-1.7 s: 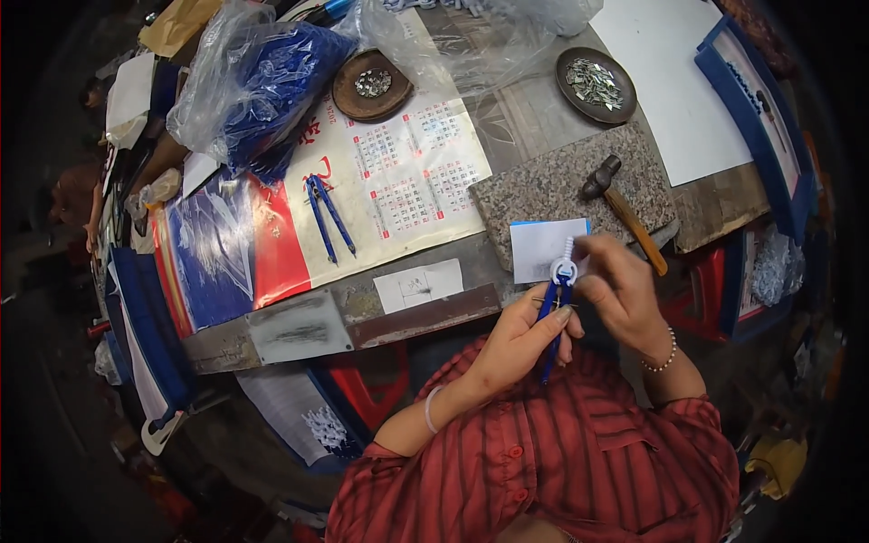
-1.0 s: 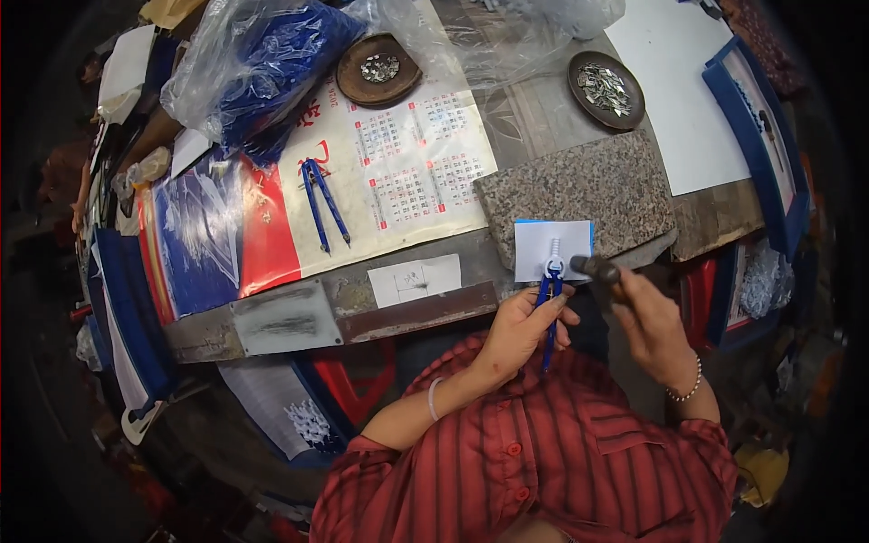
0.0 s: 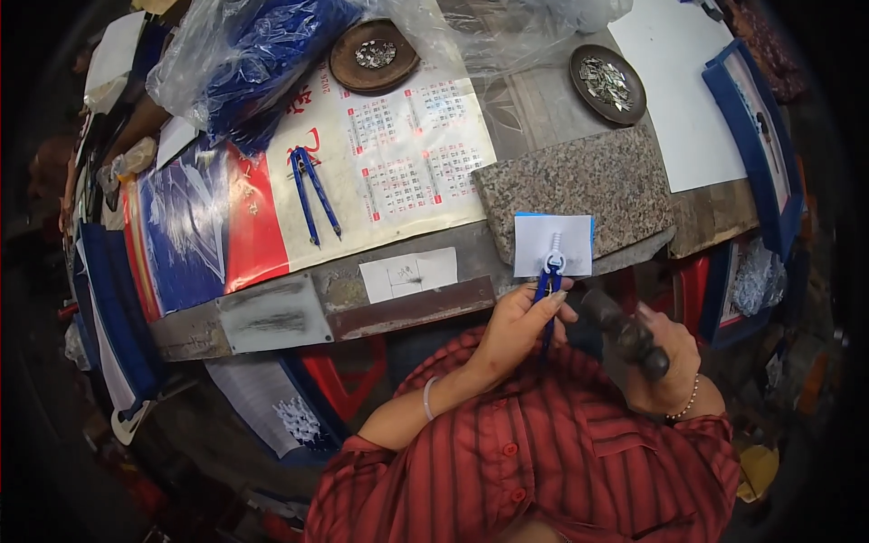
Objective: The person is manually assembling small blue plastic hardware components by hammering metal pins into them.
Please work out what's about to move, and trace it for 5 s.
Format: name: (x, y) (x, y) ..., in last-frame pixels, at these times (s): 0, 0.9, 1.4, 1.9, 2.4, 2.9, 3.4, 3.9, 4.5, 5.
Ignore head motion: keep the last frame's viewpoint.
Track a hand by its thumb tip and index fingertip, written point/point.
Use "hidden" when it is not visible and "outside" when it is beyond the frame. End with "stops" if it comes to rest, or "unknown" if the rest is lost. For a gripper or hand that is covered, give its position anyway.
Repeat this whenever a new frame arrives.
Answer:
blue compass with white head: (549, 289) (546, 287) (508, 282) (462, 286) (431, 292) (413, 297) (353, 347) (290, 433) (292, 410) (280, 428)
wooden-handled hammer: (635, 339) (623, 261) (621, 228) stops
left hand: (559, 293)/(569, 300) (556, 293)/(567, 285) (511, 307)/(525, 274) (450, 344)/(448, 308) (421, 340)/(426, 316) (400, 346)/(398, 323) (342, 381)/(336, 367) (292, 444)/(289, 440) (292, 419)/(287, 414) (252, 421)/(247, 415)
right hand: (619, 334)/(618, 288) (629, 280)/(631, 238) (515, 358)/(509, 341) (472, 355)/(463, 339) (441, 360)/(442, 349) (418, 363)/(420, 353) (407, 384)/(399, 365) (397, 410)/(384, 393) (405, 400)/(394, 384) (413, 391)/(404, 375)

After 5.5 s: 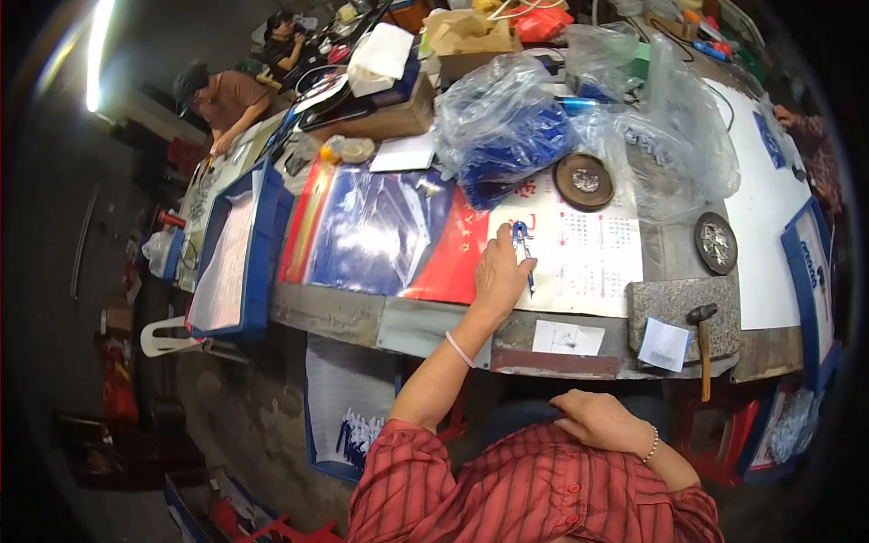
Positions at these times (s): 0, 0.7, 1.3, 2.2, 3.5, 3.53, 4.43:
blue compass legs: (524, 252) (581, 335) (572, 335) (550, 343) (616, 391) (616, 391) (623, 382)
left hand: (528, 263)/(506, 229) (575, 343)/(576, 332) (580, 327)/(589, 321) (559, 342)/(565, 327) (628, 390)/(639, 375) (628, 391)/(639, 375) (636, 379)/(641, 356)
right hand: (561, 427)/(558, 406) (587, 366)/(584, 352) (629, 344)/(625, 339) (626, 137)/(626, 135) (656, 336)/(641, 334) stops

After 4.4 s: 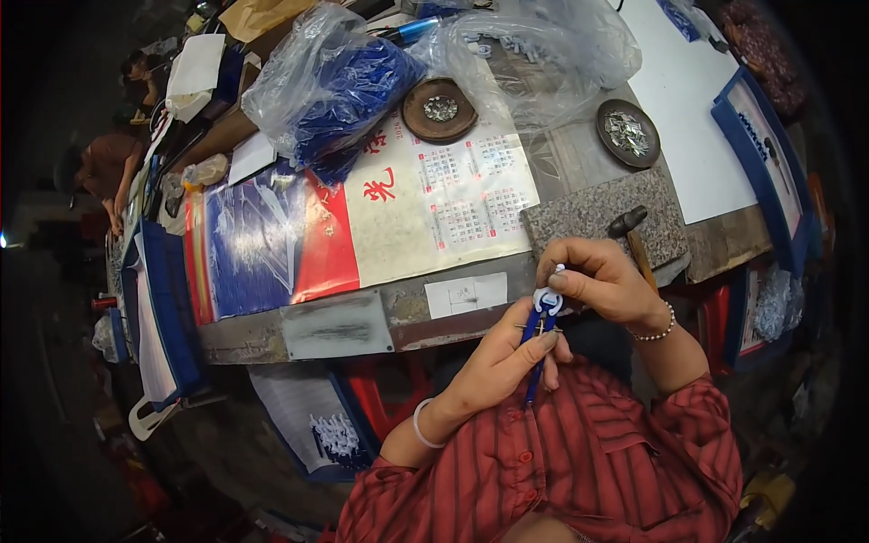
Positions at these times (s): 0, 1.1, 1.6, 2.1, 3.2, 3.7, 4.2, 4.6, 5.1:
blue compass legs: (538, 339) (530, 331) (514, 325) (512, 322) (529, 318) (532, 317) (539, 318) (534, 319) (523, 320)
white plastic compass head: (549, 297) (539, 288) (521, 282) (517, 281) (537, 281) (540, 280) (546, 278) (541, 281) (531, 277)
small metal pin: hidden hidden hidden hidden hidden (638, 134) (611, 206) (555, 281) (535, 291)
left hand: (551, 335)/(556, 299) (541, 324)/(552, 296) (528, 321)/(540, 287) (524, 320)/(533, 288) (541, 316)/(550, 289) (545, 315)/(554, 288) (552, 314)/(560, 287) (546, 315)/(553, 293) (542, 315)/(544, 294)
right hand: (553, 281)/(545, 279) (545, 267)/(535, 277) (612, 205)/(602, 199) (637, 135)/(639, 126) (632, 132)/(640, 126) (643, 137)/(645, 137) (619, 213)/(602, 198) (565, 282)/(559, 270) (549, 298)/(544, 282)

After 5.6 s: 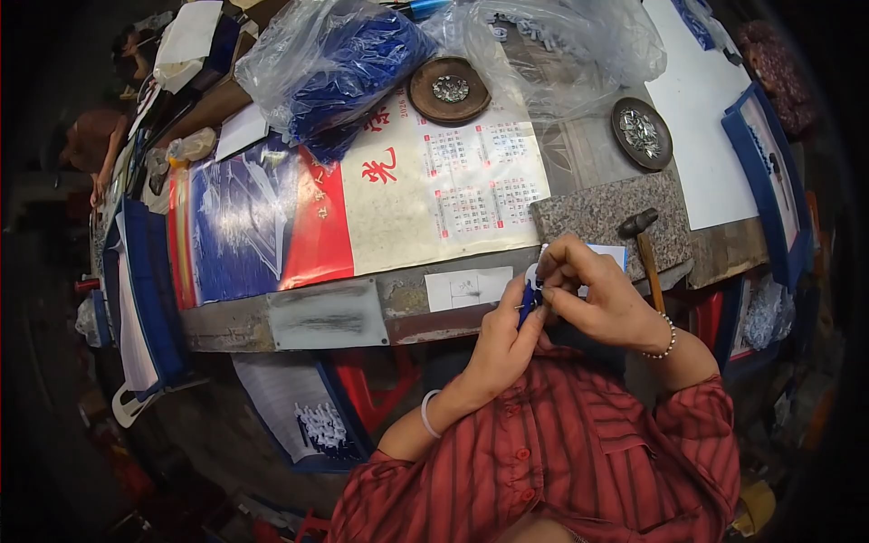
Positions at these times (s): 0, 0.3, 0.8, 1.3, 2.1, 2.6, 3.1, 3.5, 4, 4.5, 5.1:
blue compass legs: (527, 310) (532, 303) (547, 312) (538, 307) (539, 299) (539, 301) (536, 308) (540, 313) stops
white plastic compass head: (535, 273) (538, 277) (560, 278) (543, 265) (541, 256) (544, 260) (539, 265) (543, 270) (545, 269) (549, 269) (554, 274)
small metal pin: hidden hidden hidden hidden (655, 118) (572, 274) (570, 270) (561, 280) (557, 280) (554, 281) hidden
left hand: (544, 310)/(542, 287) (535, 308)/(525, 266) (561, 317)/(560, 280) (553, 304)/(557, 273) (550, 296)/(555, 262) (551, 300)/(558, 274) (548, 307)/(554, 273) (552, 308)/(562, 290) (555, 308)/(561, 288) (558, 309)/(564, 286) (560, 314)/(568, 279)
right hand: (555, 293)/(550, 273) (556, 290)/(548, 270) (555, 301)/(552, 260) (647, 168)/(646, 160) (661, 121)/(663, 122) (584, 280)/(569, 257) (580, 269)/(576, 265) (571, 280)/(570, 275) (567, 284)/(566, 282) (566, 284)/(568, 278) (590, 270)/(584, 244)

